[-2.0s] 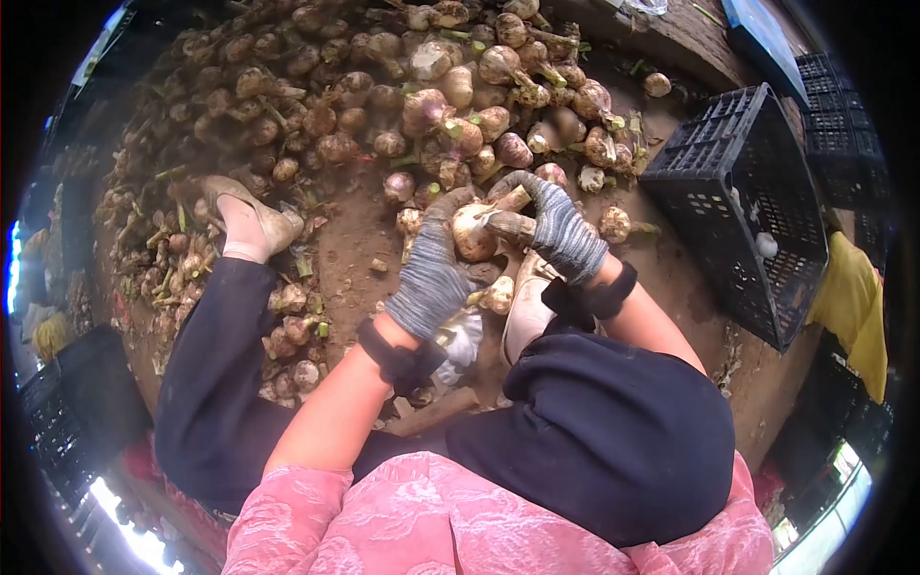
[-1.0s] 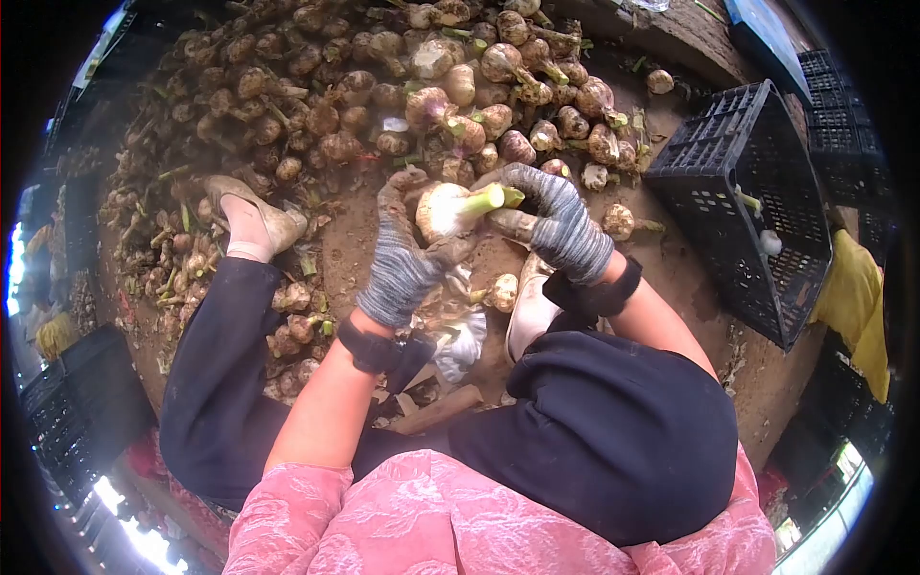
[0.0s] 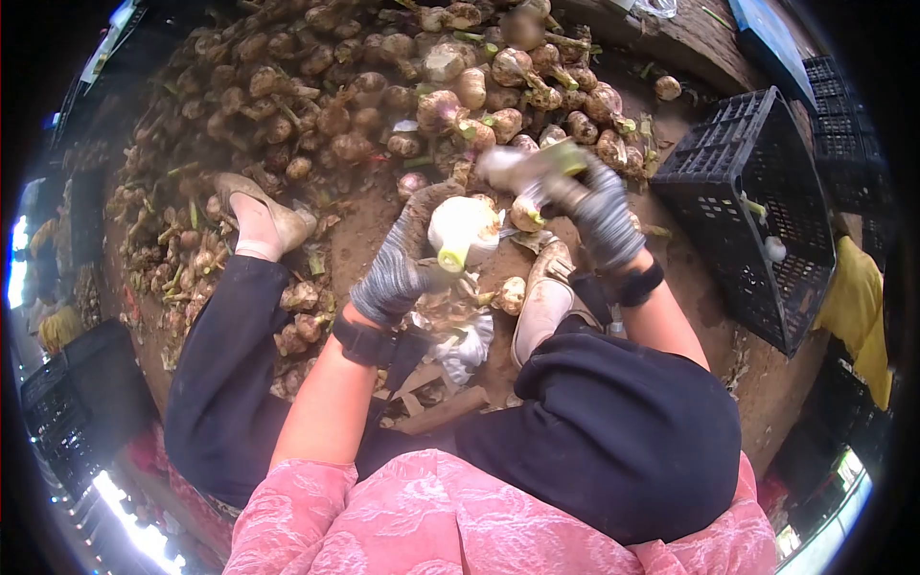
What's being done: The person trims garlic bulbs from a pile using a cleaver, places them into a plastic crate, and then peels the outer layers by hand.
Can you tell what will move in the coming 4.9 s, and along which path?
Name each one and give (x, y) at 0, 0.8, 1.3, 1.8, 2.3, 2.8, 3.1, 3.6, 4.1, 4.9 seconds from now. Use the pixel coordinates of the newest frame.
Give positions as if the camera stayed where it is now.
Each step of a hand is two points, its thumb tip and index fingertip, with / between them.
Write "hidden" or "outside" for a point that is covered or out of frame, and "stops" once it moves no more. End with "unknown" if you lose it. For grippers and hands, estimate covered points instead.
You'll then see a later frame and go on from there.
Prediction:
garlic bulb with green stem: (463, 229) (464, 232) (430, 231) (436, 241) (766, 193) (750, 215) stops
garlic bulb with green stem: hidden hidden (594, 234) (594, 234) (594, 234) (539, 220) (491, 246) (480, 249) (468, 229) (474, 237)
left hand: (475, 280)/(459, 185) (461, 251)/(480, 212) (399, 216)/(438, 183) (403, 230)/(439, 191) (466, 224)/(471, 196) (520, 250)/(500, 203) (521, 270)/(504, 216) (498, 265)/(488, 217) (474, 240)/(450, 194) (486, 268)/(473, 203)
right hand: (546, 173)/(538, 149) (509, 192)/(505, 190) (484, 245)/(487, 216) (485, 268)/(485, 253) (743, 213)/(733, 160) (547, 247)/(549, 207) (486, 248)/(501, 201) (505, 239)/(497, 214) (511, 229)/(495, 213) (552, 194)/(535, 174)

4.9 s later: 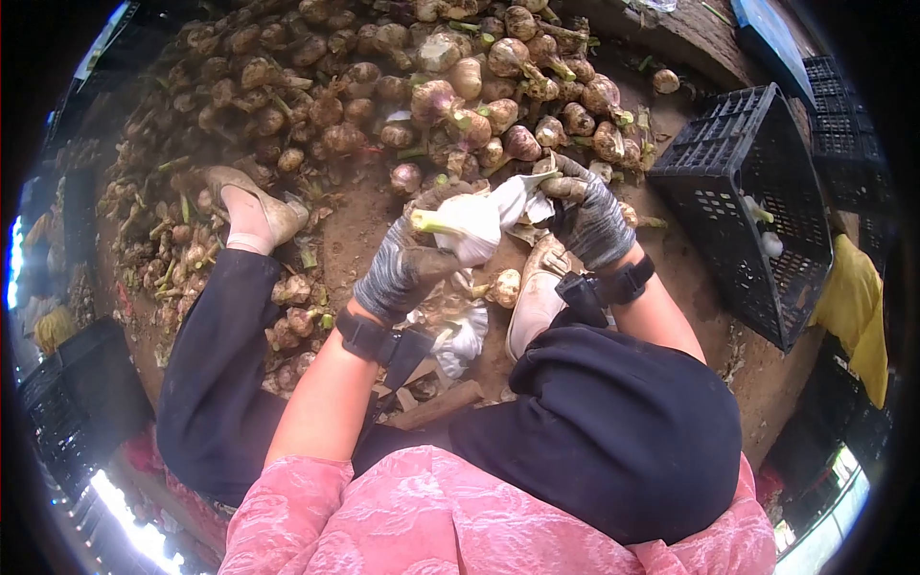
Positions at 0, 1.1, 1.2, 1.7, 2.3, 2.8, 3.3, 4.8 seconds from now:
garlic bulb with green stem: (469, 229) (460, 235) (463, 237) (460, 201) (464, 218) (464, 215) (473, 217) (466, 213)
left hand: (481, 260)/(468, 193) (484, 259)/(466, 196) (487, 261)/(473, 199) (440, 217)/(463, 190) (443, 218)/(457, 181) (444, 225)/(454, 182) (457, 227)/(465, 187) (457, 229)/(458, 185)
right hand: (549, 185)/(532, 164) (494, 241)/(503, 231) (504, 215)/(513, 211) (492, 226)/(493, 202) (490, 221)/(493, 195) (493, 210)/(497, 184) (488, 207)/(487, 195) (493, 208)/(492, 219)

